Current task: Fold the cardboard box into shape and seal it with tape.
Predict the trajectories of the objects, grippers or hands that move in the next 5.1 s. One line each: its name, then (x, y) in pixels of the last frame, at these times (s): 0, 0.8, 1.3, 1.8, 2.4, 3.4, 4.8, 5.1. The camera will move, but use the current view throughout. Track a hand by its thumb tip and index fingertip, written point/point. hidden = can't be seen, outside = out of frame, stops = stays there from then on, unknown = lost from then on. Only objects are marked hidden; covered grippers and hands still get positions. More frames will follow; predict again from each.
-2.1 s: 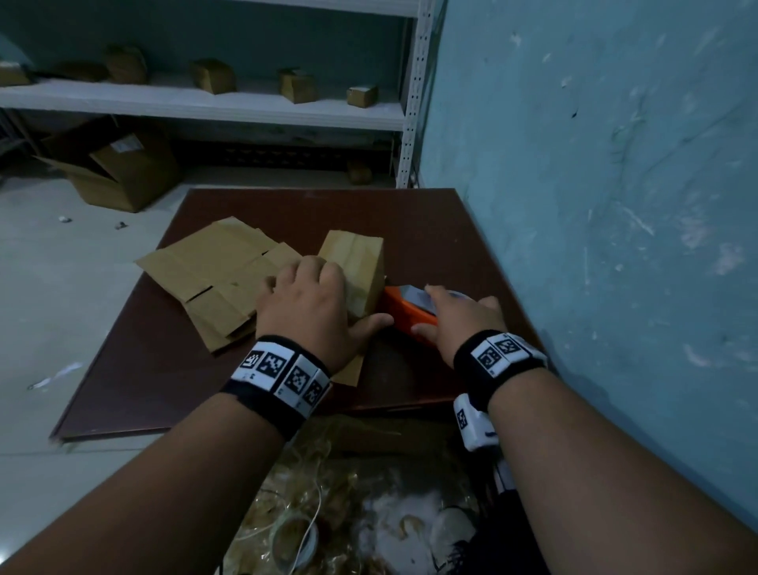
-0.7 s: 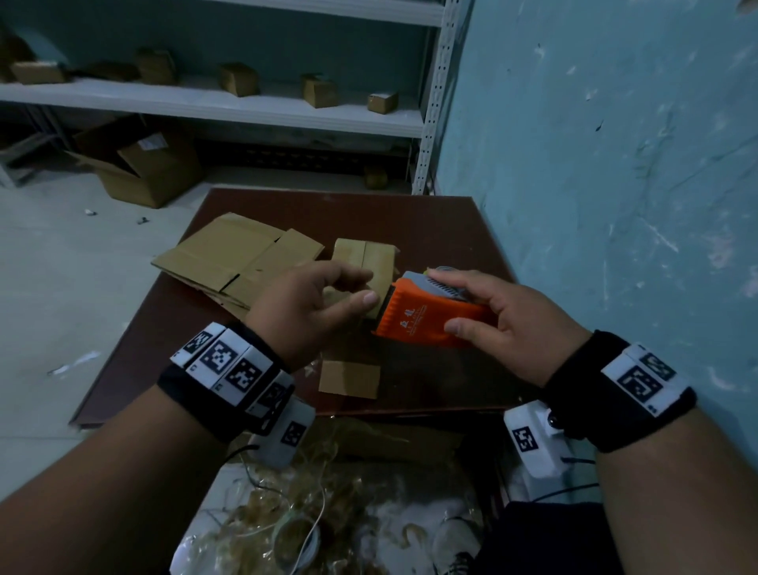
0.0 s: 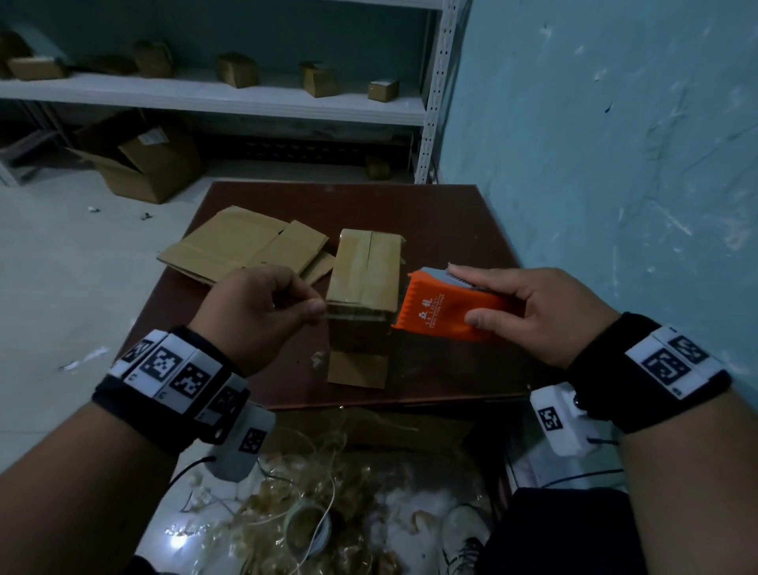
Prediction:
small brown cardboard box: (364, 296) (364, 296) (364, 296) (364, 296) (371, 275) (372, 280) (367, 298) (359, 298)
orange tape dispenser: (450, 306) (457, 314) (450, 308) (447, 295) (447, 296) (465, 276) (459, 310) (459, 310)
left hand: (320, 306)/(316, 311) (318, 315)/(312, 321) (317, 302)/(308, 314) (313, 270)/(299, 266) (355, 308)/(382, 283) (343, 311)/(375, 289) (359, 326)/(352, 287) (336, 308)/(322, 314)
right hand: (467, 318)/(449, 264) (471, 324)/(454, 274) (462, 318)/(451, 268) (460, 299)/(451, 256) (455, 302)/(447, 260) (467, 277)/(470, 278) (397, 276)/(388, 316) (398, 278)/(390, 318)

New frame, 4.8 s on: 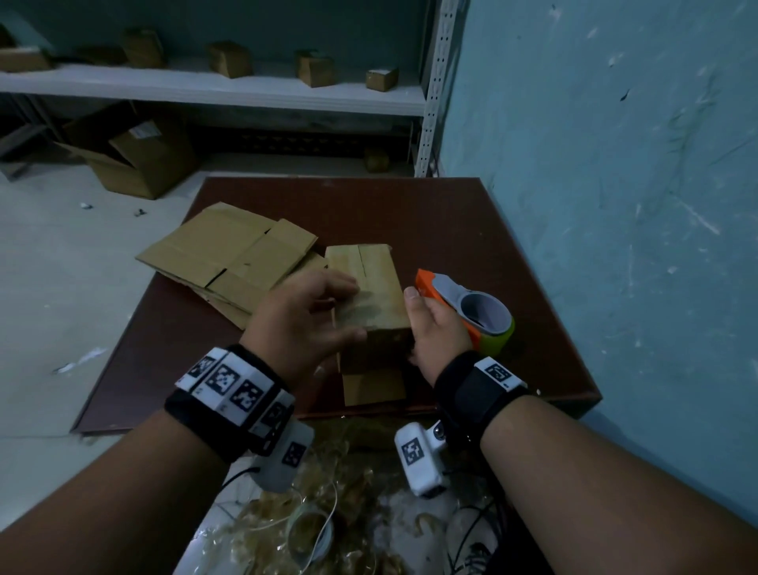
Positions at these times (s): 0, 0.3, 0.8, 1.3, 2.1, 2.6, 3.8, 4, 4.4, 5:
small brown cardboard box: (368, 308) (360, 308) (356, 310) (355, 308) (349, 306) (350, 307) (339, 297) (320, 294) (321, 280) (358, 298)
left hand: (360, 334)/(352, 292) (336, 315)/(320, 320) (330, 315)/(315, 327) (348, 322)/(313, 335) (352, 332)/(315, 339) (345, 309)/(328, 334) (325, 268)/(304, 275) (317, 256)/(313, 288) (274, 259)/(310, 275) (316, 297)/(324, 284)
right hand: (400, 279)/(390, 320) (401, 281)/(393, 323) (400, 287)/(383, 313) (397, 304)/(393, 317) (359, 330)/(388, 323) (372, 307)/(385, 322) (359, 315)/(372, 320) (356, 310)/(355, 305) (402, 269)/(417, 248) (391, 265)/(411, 255)

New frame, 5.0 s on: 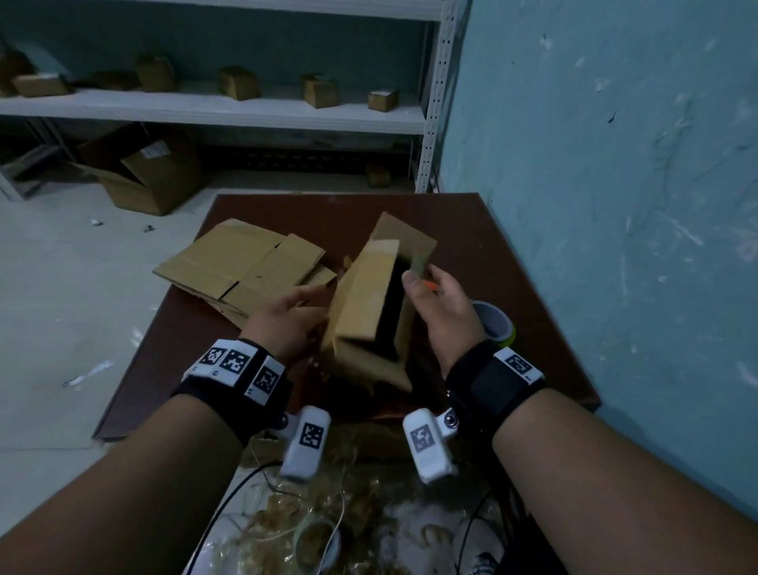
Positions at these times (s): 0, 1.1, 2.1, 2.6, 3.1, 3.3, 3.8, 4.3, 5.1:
small brown cardboard box: (370, 306) (359, 331) (361, 344) (366, 343) (370, 339) (374, 331) (363, 328) (355, 347) (343, 351)
orange tape dispenser: (486, 320) (486, 320) (486, 320) (486, 320) (486, 320) (486, 320) (439, 304) (369, 274) (299, 289)
left hand: (327, 307)/(334, 294) (330, 302)/(324, 320) (337, 366)/(351, 304) (363, 343)/(359, 295) (384, 351)/(375, 304) (365, 337)/(375, 287) (356, 360)/(379, 307) (344, 328)/(365, 315) (308, 288)/(276, 269)
right hand: (399, 275)/(416, 266) (398, 300)/(402, 280) (400, 304)/(401, 306) (386, 296)/(397, 303) (394, 301)/(416, 254) (425, 288)/(439, 252) (440, 310)/(460, 288) (397, 233)/(407, 263) (354, 248)/(375, 271)

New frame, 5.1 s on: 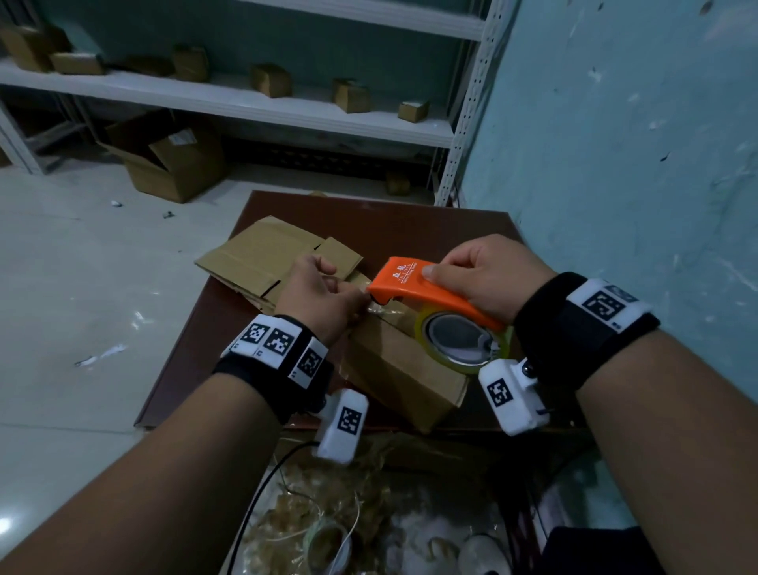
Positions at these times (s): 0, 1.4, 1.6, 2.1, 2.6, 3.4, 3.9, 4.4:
small brown cardboard box: (399, 362) (403, 372) (402, 373) (413, 376) (415, 361) (427, 360) (434, 354) (420, 340)
orange tape dispenser: (441, 311) (398, 310) (397, 312) (413, 321) (510, 350) (556, 385) (538, 388) (537, 388)
left hand: (362, 296)/(334, 274) (395, 345)/(380, 314) (405, 375)/(377, 314) (412, 391)/(396, 316) (415, 389)/(373, 301) (422, 387)/(373, 302) (431, 382)/(409, 293) (468, 408)/(485, 322)
right hand: (420, 262)/(435, 286) (372, 273)/(399, 293) (372, 273)/(397, 289) (393, 282)/(422, 300) (483, 306)/(501, 328) (533, 349)/(542, 364) (514, 352)/(520, 367) (515, 352)/(521, 368)

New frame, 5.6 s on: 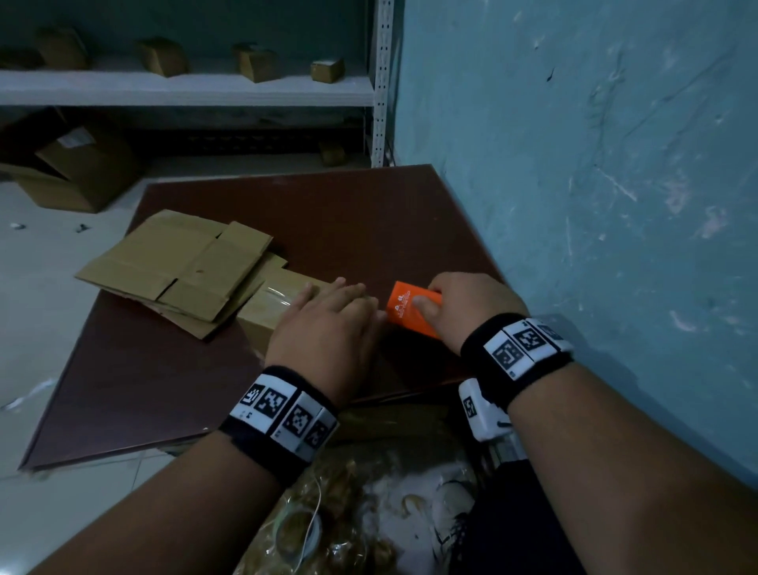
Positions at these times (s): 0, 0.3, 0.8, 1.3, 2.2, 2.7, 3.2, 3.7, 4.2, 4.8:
small brown cardboard box: (296, 314) (297, 315) (309, 319) (309, 324) (321, 315) (326, 319) (309, 322) (318, 279) (292, 277) (292, 277)
orange tape dispenser: (415, 311) (410, 312) (393, 302) (423, 306) (423, 306) (423, 306) (393, 282) (407, 242) (354, 297) (355, 297)
left hand: (387, 315)/(378, 302) (375, 332)/(372, 310) (374, 339)/(357, 266) (294, 282)/(275, 270) (259, 280)/(271, 290) (274, 277)/(274, 297) (357, 348)/(312, 297) (318, 309)/(315, 258) (294, 269)/(298, 291) (299, 291)/(296, 279)
right hand: (416, 298)/(434, 304) (409, 301)/(426, 300) (395, 328)/(411, 294) (334, 294)/(397, 281) (381, 282)/(372, 264) (360, 275)/(379, 259) (376, 309)/(403, 271) (421, 278)/(417, 226) (385, 327)/(357, 266) (369, 317)/(363, 267)

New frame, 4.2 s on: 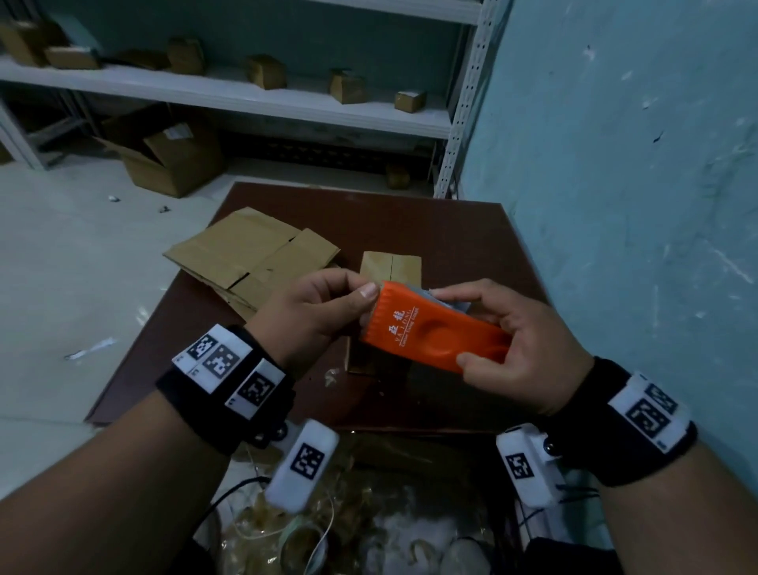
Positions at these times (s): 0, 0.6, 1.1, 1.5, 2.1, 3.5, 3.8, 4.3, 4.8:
small brown cardboard box: (385, 290) (385, 290) (385, 290) (385, 290) (387, 292) (390, 305) (396, 306) (392, 308) (387, 310)
orange tape dispenser: (436, 330) (438, 330) (479, 336) (471, 337) (467, 329) (482, 314) (463, 321) (451, 326) (491, 338)
left hand: (374, 289)/(371, 310) (370, 309)/(371, 298) (354, 334)/(333, 308) (360, 326)/(356, 295) (384, 329)/(373, 314) (378, 345)/(379, 319) (378, 347)/(379, 318) (383, 346)/(381, 316) (378, 329)/(381, 324)
right hand: (454, 364)/(436, 297) (442, 351)/(441, 299) (477, 353)/(480, 305) (473, 353)/(476, 306) (468, 346)/(471, 304) (490, 313)/(504, 293) (461, 322)/(479, 303) (438, 298)/(447, 292) (410, 311)/(416, 345)

